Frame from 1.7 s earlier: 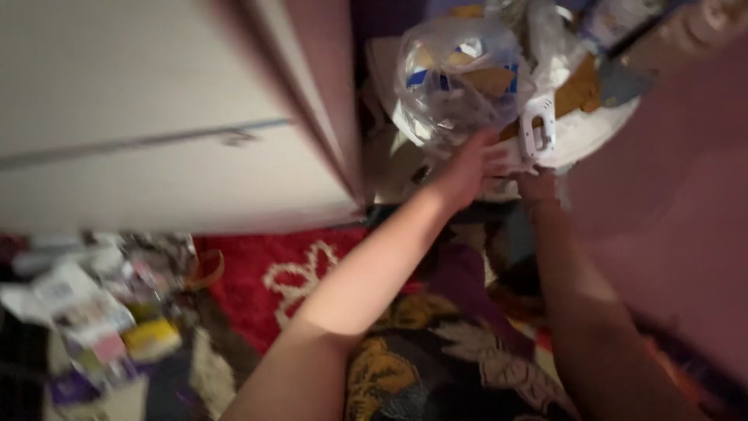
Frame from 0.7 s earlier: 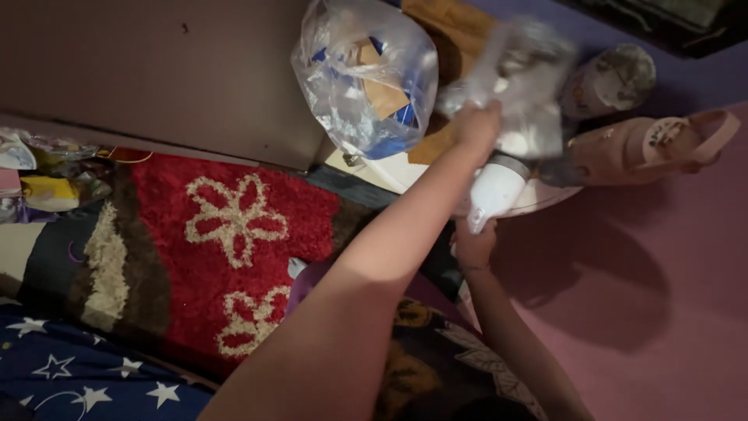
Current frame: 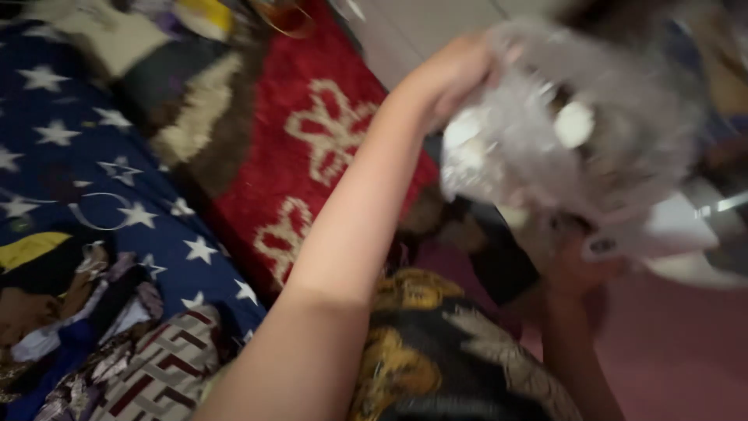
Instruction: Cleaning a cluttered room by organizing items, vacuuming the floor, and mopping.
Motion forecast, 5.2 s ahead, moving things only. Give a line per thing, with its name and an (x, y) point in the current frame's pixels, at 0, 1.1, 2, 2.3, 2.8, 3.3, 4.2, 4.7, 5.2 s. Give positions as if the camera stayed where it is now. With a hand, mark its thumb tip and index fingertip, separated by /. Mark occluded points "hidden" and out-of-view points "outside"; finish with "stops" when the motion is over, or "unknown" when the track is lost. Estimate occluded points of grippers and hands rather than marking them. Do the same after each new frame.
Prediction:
white handheld vacuum: (666, 228) outside outside outside outside outside outside outside outside
dark transparent vacuum dust cup: (722, 210) outside outside outside outside outside outside outside outside
clear plastic trash bag: (573, 123) (23, 55) outside outside outside stops
left hand: (495, 72)/(494, 76) outside outside outside outside outside outside outside outside
right hand: (584, 230)/(598, 230) (181, 21)/(170, 40) outside outside outside outside outside outside outside

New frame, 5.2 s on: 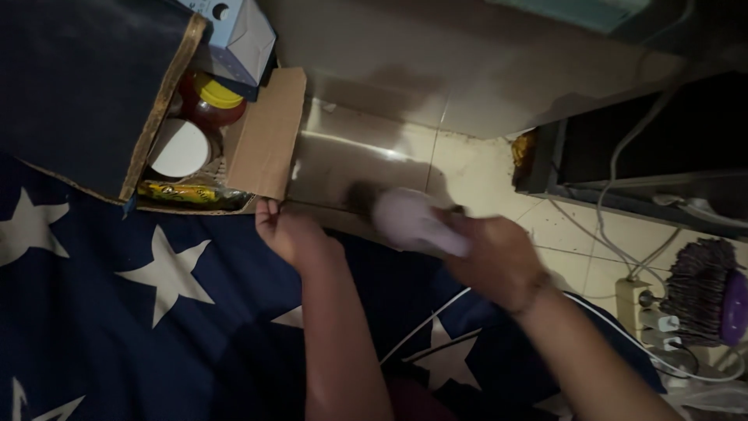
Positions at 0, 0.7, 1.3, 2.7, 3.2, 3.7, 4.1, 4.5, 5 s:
white handheld vacuum: (409, 219) (454, 229) (487, 214) (451, 193) (467, 218) (510, 194) (475, 203) (438, 188) (438, 180)
dark transparent vacuum dust cup: (366, 200) (405, 215) (430, 198) (398, 179) (424, 189) (486, 157) (482, 158) stops
left hand: (285, 203)/(268, 194) (278, 202)/(263, 182) (283, 197)/(270, 188) (275, 193)/(271, 183) (282, 191)/(276, 180) (385, 179)/(361, 156) (475, 210)/(478, 237) (420, 199)/(416, 223) (418, 196)/(410, 220)
right hand: (449, 258)/(444, 228) (506, 268)/(508, 236) (533, 258)/(546, 238) (483, 222)/(498, 204) (496, 268)/(513, 248) (515, 233)/(535, 200) (484, 237)/(472, 237) (494, 182)/(499, 180) (491, 165)/(492, 165)

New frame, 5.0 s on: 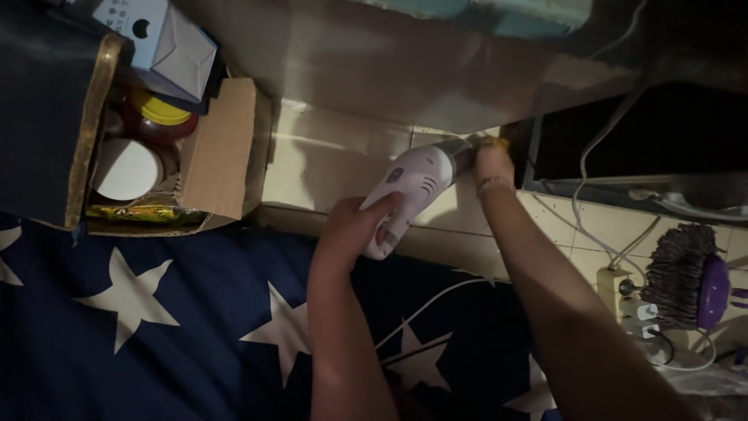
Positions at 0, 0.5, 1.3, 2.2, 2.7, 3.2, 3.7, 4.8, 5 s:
white handheld vacuum: (415, 181) (455, 194) (468, 202) (597, 267) (573, 260) (572, 283) (562, 292) (442, 261) (380, 260)
dark transparent vacuum dust cup: (458, 154) hidden hidden (559, 229) (526, 232) (516, 256) (497, 272) (388, 242) (332, 246)
small yellow flower ornament: (499, 145) (510, 223) (490, 233) (549, 313) stops
left hand: (394, 200)/(388, 224) (445, 218)/(439, 226) (476, 252)/(455, 243) (530, 293)/(534, 286) (457, 265)/(440, 264) (449, 285)/(439, 276) (417, 280)/(408, 282) (286, 212)/(263, 193) (230, 230)/(209, 216)
right hand: (482, 158)/(483, 158) (502, 209)/(522, 215) (509, 231)/(512, 242) (625, 286)/(603, 298) (609, 284)/(592, 291) (604, 313)/(616, 324) (634, 339)/(640, 318) (488, 300)/(496, 273) (403, 298)/(422, 269)

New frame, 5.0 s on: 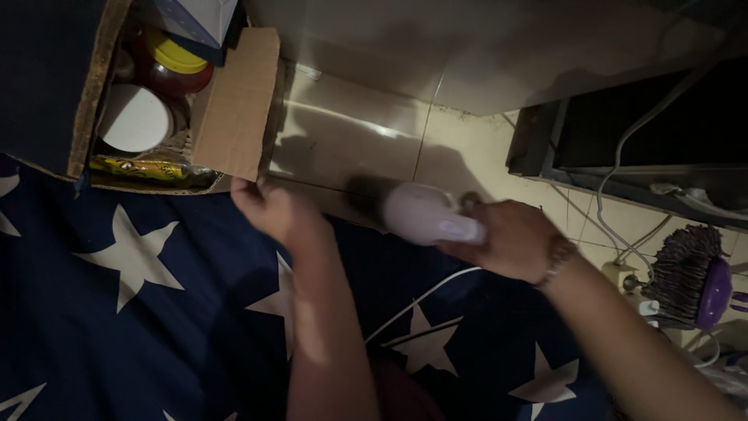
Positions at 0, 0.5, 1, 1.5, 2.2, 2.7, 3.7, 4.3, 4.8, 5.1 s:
white handheld vacuum: (418, 214) (475, 226) (638, 275) (611, 255) (542, 264) (488, 231) (362, 178) (360, 154) (397, 132) (508, 169)
dark transparent vacuum dust cup: (369, 198) (422, 220) (588, 231) (564, 213) (488, 252) (424, 231) (306, 165) (309, 135) (364, 95) (482, 125)
left hand: (262, 175)/(240, 159) (261, 181)/(241, 166) (341, 166)/(324, 146) (350, 174)/(336, 158) (373, 179)/(362, 170) (352, 205)/(345, 207) (352, 225)/(347, 222) (361, 206)/(357, 191) (362, 197)/(356, 191) (362, 194)/(355, 193)
right hand: (444, 251)/(459, 226) (501, 241)/(525, 241) (677, 299)/(687, 329) (652, 262)/(640, 302) (580, 290)/(593, 278) (556, 234)/(538, 214) (412, 198)/(402, 174) (400, 183)/(404, 168) (403, 164)/(433, 150) (513, 203)/(527, 220)

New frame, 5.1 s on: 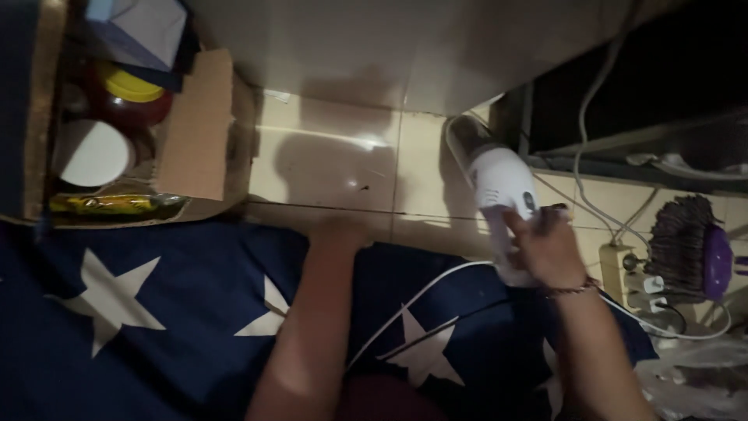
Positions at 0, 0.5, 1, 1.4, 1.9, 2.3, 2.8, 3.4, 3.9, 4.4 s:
white handheld vacuum: (500, 181) (492, 162) (504, 146) (517, 154) (471, 150) (392, 144) (477, 171) (434, 204) (424, 197) (431, 209)
dark transparent vacuum dust cup: (470, 140) (480, 126) (474, 137) (470, 146) (429, 134) (352, 125) (438, 138) (380, 180) (370, 180) (383, 193)
left hand: (360, 216)/(354, 214) (362, 215)/(349, 222) (361, 213)/(349, 215) (365, 208)/(350, 212) (363, 205)/(350, 211) (360, 200)/(349, 209) (357, 199)/(345, 208) (338, 192)/(329, 184) (304, 175)/(292, 159) (294, 171)/(283, 158)
right hand: (508, 216)/(525, 231) (483, 185)/(504, 181) (517, 160)/(522, 154) (540, 159)/(553, 149) (491, 162)/(506, 153) (406, 167)/(435, 148) (487, 207)/(511, 204) (446, 229)/(483, 226) (439, 226)/(472, 214) (449, 241)/(473, 223)

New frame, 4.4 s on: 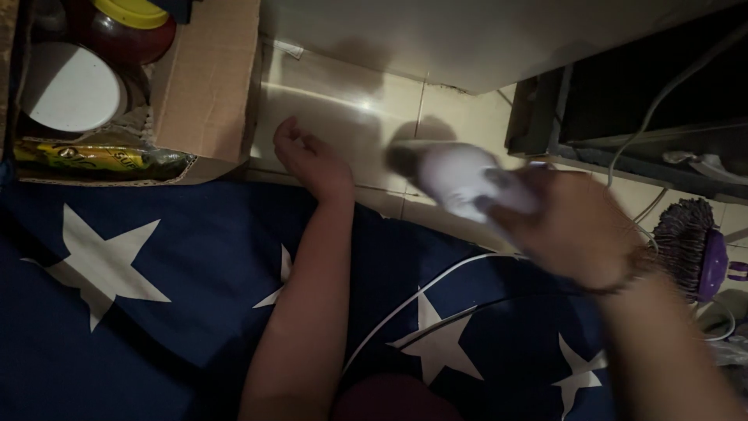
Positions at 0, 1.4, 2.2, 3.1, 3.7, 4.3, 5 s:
white handheld vacuum: (462, 178) (533, 205) (644, 235) (705, 375) outside outside outside
dark transparent vacuum dust cup: (408, 159) (478, 171) (609, 190) (620, 299) (680, 299) (701, 326) (697, 340)
left hand: (304, 133)/(293, 118) (329, 130)/(322, 117) (361, 144)/(358, 130) (619, 344)/(591, 354) (724, 320)/(703, 312) (716, 331)/(706, 335) (717, 380)/(696, 340)
right hand: (482, 213)/(506, 195) (558, 252)/(545, 230) (658, 233)/(617, 269) outside outside outside outside

